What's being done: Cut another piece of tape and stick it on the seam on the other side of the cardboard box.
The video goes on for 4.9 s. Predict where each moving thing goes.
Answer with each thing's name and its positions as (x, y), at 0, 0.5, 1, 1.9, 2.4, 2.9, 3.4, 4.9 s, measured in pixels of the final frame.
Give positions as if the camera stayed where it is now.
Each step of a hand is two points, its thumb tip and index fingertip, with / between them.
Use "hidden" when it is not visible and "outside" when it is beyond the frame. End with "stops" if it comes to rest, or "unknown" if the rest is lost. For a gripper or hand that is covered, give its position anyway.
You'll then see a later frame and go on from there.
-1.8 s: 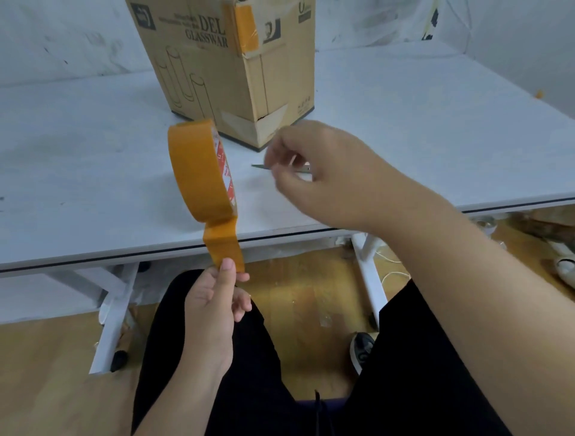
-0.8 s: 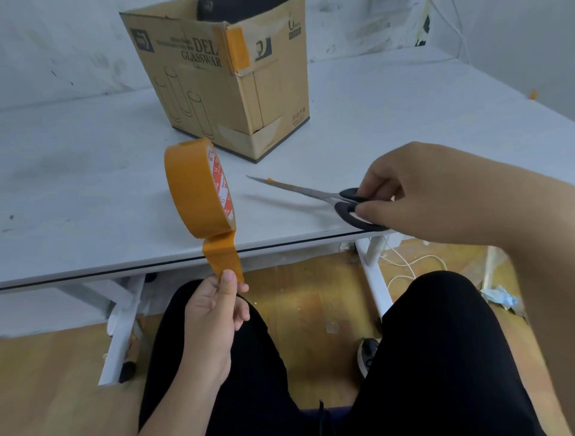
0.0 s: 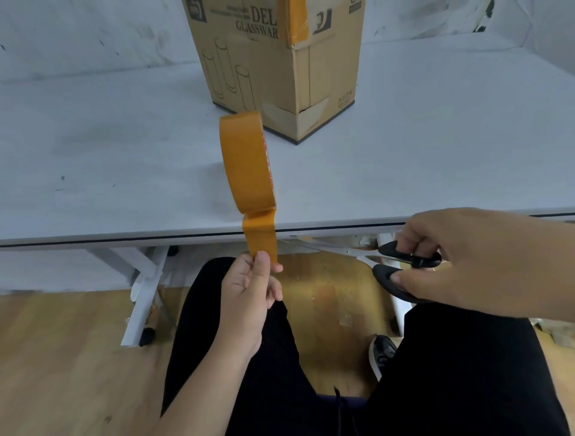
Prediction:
black-handled scissors: (358, 254) (327, 249) (343, 249) (385, 178) (384, 148) stops
piece of orange tape: hidden hidden (254, 269) (268, 207) (312, 107) (297, 66) outside (299, 11)
left hand: (265, 251)/(277, 264) (273, 258)/(278, 269) (263, 269)/(273, 278) (270, 207)/(278, 224) (335, 119)/(307, 147) (299, 62)/(302, 69) (278, 32)/outside (295, 44)/outside
right hand: (389, 276)/(395, 260) (349, 259)/(359, 246) (362, 250)/(371, 240) (423, 165)/(415, 151) (318, 121)/(316, 127) (306, 58)/(300, 65) (301, 26)/outside (300, 49)/outside

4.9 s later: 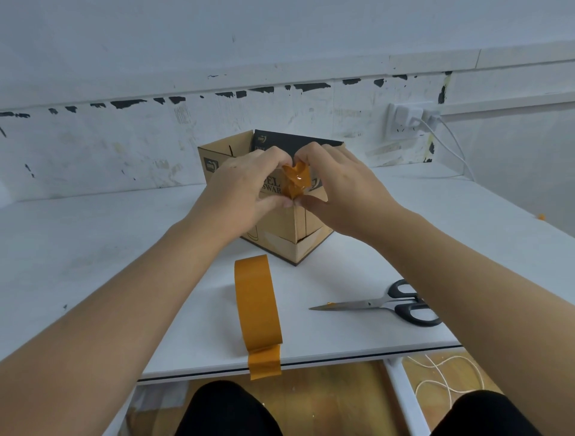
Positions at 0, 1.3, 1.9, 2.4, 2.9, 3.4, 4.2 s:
piece of orange tape: (296, 178) (289, 175) (285, 215) (289, 216) (292, 211) (291, 209) (289, 206)
left hand: (293, 199)/(288, 167) (288, 181)/(290, 176) (292, 225)/(288, 220) (290, 220)/(291, 206) (288, 205)/(290, 206) (286, 201)/(285, 204) (286, 199)/(265, 152)
right hand: (297, 200)/(298, 164) (299, 175)/(292, 178) (296, 204)/(290, 216) (299, 206)/(290, 212) (299, 199)/(297, 206) (297, 198)/(301, 207) (294, 196)/(302, 203)

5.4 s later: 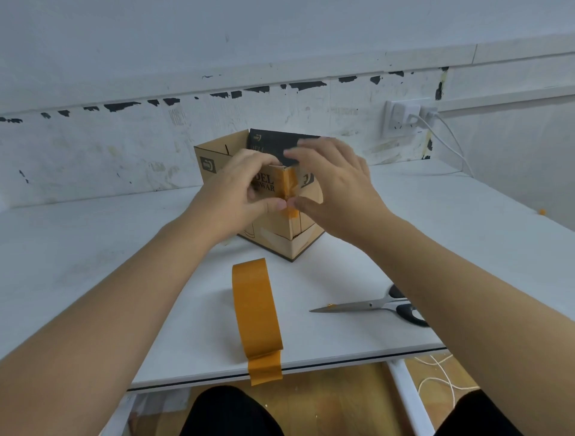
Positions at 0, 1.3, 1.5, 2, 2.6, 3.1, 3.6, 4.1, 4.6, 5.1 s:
left hand: (287, 203)/(281, 163) (289, 212)/(279, 170) (287, 213)/(277, 169) (284, 213)/(277, 167) (280, 193)/(279, 169) (282, 196)/(279, 169) (281, 191)/(280, 171) (269, 185)/(283, 152) (233, 209)/(238, 183) (256, 419)/(271, 412)
right hand: (289, 202)/(288, 155) (292, 216)/(291, 166) (291, 219)/(289, 165) (290, 218)/(289, 164) (291, 199)/(288, 166) (290, 194)/(289, 167) (290, 197)/(289, 170) (316, 188)/(289, 162) (297, 220)/(273, 198) (248, 349)/(264, 335)

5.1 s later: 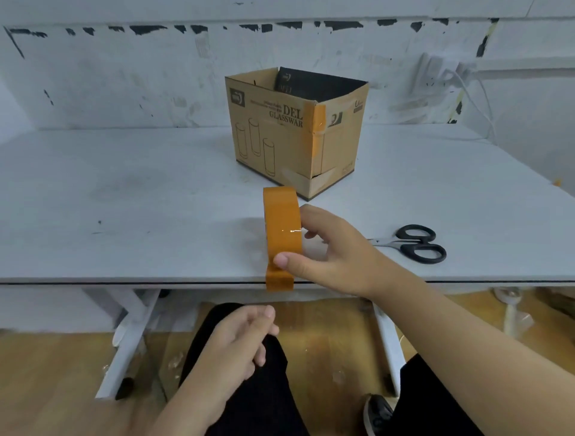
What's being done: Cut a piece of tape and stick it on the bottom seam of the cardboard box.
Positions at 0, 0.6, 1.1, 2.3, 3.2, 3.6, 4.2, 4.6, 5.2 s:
orange tape roll: (283, 227) (278, 223) (262, 223) (269, 225) (267, 229) (268, 231) (270, 231) stops
black-handled scissors: (388, 243) (388, 243) (388, 243) (388, 243) (388, 243) (387, 243) (370, 325) (354, 320) (333, 312)
left hand: (273, 309)/(283, 312) (281, 283)/(292, 294) (275, 342)/(280, 371) (280, 304)/(286, 318) (275, 300)/(280, 320) (275, 305)/(282, 330) (281, 311)/(283, 333) (278, 311)/(283, 332) (286, 312)/(287, 328)
right hand: (272, 253)/(283, 249) (281, 245)/(295, 256) (274, 255)/(283, 259) (264, 246)/(283, 261) (373, 220)/(361, 217) (412, 239)/(401, 228) (416, 361)/(386, 311) (381, 342)/(380, 318) (357, 331)/(360, 312)

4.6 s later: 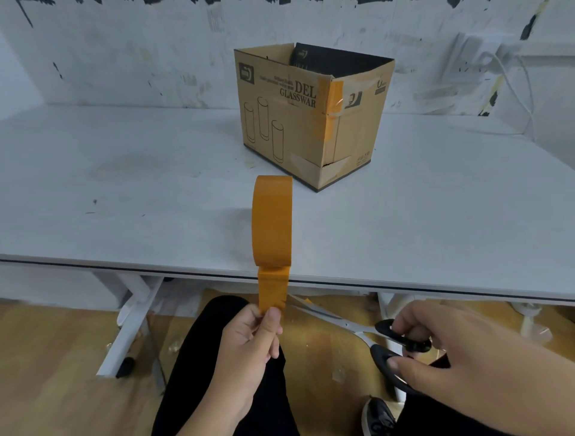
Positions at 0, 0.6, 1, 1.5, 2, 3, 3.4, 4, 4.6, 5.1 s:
black-handled scissors: (358, 330) (334, 319) (322, 309) (352, 329) (423, 261) (405, 240) stops
piece of orange tape: hidden hidden hidden (280, 338) (285, 330) (334, 280) (407, 176) (397, 112) (356, 52) (347, 60)
left hand: (276, 310)/(279, 333) (285, 312)/(284, 329) (286, 308)/(283, 329) (290, 352)/(283, 350) (278, 342)/(282, 347) (324, 296)/(336, 309) (267, 187)/(279, 198) (308, 157)/(296, 57) (319, 168)/(308, 62) (323, 167)/(311, 64)
right hand: (389, 360)/(389, 330) (361, 343)/(366, 320) (343, 325)/(354, 303) (382, 338)/(384, 318) (470, 284)/(458, 260) unknown

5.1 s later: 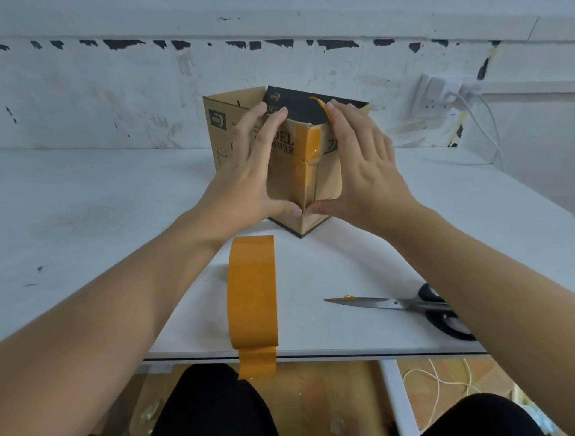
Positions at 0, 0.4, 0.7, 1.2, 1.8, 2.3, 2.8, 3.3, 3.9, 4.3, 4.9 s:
piece of orange tape: (322, 106) (321, 109) (318, 110) (318, 111) (316, 111) (319, 109) (342, 137) (303, 193) (302, 198) (299, 215) (301, 212)
left hand: (305, 213)/(285, 110) (301, 212)/(279, 110) (302, 211)/(282, 111) (301, 209)/(277, 109) (309, 213)/(282, 109) (306, 213)/(280, 111) (284, 144)/(268, 100) (300, 186)/(299, 187) (297, 190)/(303, 171) (294, 211)/(290, 209) (295, 208)/(292, 208)
right hand: (300, 215)/(336, 109) (302, 215)/(334, 110) (301, 213)/(332, 111) (302, 210)/(333, 113) (297, 210)/(331, 113) (298, 212)/(330, 112) (354, 145)/(333, 133) (313, 196)/(295, 193) (303, 186)/(305, 194) (311, 205)/(305, 207) (315, 203)/(312, 209)

